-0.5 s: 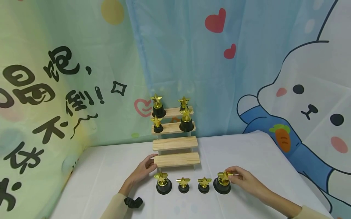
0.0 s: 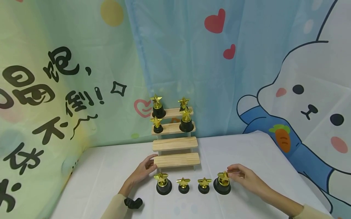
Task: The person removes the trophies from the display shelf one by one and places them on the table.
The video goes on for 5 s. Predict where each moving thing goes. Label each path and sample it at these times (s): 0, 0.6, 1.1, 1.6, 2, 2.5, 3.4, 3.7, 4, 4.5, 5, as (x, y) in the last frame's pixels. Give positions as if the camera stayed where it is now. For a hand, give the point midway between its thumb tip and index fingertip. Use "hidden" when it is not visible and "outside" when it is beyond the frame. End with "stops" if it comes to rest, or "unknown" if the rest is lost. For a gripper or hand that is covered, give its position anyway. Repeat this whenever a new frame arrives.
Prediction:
large gold star trophy with black base: (186, 121) (186, 121) (186, 121) (186, 121) (186, 121) (186, 121) (186, 122) (186, 122) (185, 123) (181, 131) (178, 140)
right hand: (232, 168) (222, 139) (207, 120) (198, 110) (196, 109) (195, 110) (195, 111) (195, 112) (194, 113) (191, 120) (189, 129)

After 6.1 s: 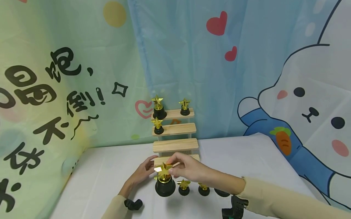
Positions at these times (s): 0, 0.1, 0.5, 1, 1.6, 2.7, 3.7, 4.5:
large gold star trophy with black base: (165, 181) (164, 185) (161, 195) (163, 199) (165, 201) (166, 209) stops
right hand: (175, 165) (174, 169) (171, 180) (172, 185) (173, 188) (175, 198) (176, 199) (176, 164)

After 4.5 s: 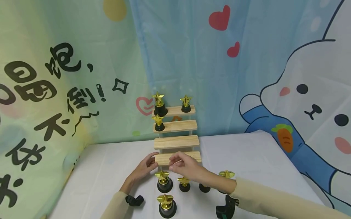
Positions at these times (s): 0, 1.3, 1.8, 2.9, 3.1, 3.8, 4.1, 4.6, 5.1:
small gold star trophy with black base: (159, 123) (159, 123) (159, 123) (159, 123) (159, 123) (161, 124) (160, 127) (161, 138) (164, 146)
right hand: (177, 161) (172, 116) (169, 117) (169, 117) (169, 117) (171, 118) (171, 120) (173, 131) (175, 139)

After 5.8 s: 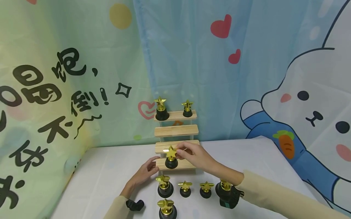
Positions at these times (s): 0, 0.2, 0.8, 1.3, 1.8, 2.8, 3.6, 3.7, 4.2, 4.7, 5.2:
small gold star trophy with black base: (171, 158) (173, 162) (181, 175) (184, 184) (186, 191) (187, 206) (187, 210) stops
right hand: (182, 149) (185, 153) (193, 165) (196, 174) (197, 181) (197, 195) (198, 201) (198, 202) (198, 200) (200, 187) (200, 149)

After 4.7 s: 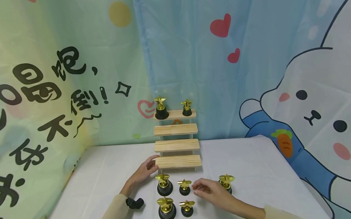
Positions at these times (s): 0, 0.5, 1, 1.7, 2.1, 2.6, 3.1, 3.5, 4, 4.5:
small gold star trophy with black base: (187, 108) (187, 108) (187, 108) (187, 108) (187, 108) (186, 109) (187, 109) (187, 113) (187, 120) (186, 140)
right hand: (199, 186) (199, 148) (199, 111) (194, 101) (194, 102) (193, 103) (195, 104) (195, 107) (196, 114) (196, 132)

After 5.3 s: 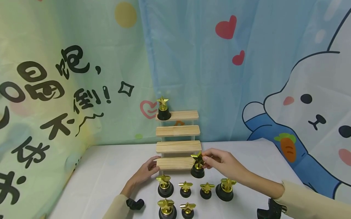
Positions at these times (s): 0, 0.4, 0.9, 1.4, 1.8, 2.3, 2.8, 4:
small gold star trophy with black base: (197, 165) (200, 177) (205, 186) (210, 199) (211, 207) stops
right hand: (207, 156) (210, 166) (214, 175) (218, 188) (220, 196) (220, 199) (219, 201) (221, 195)

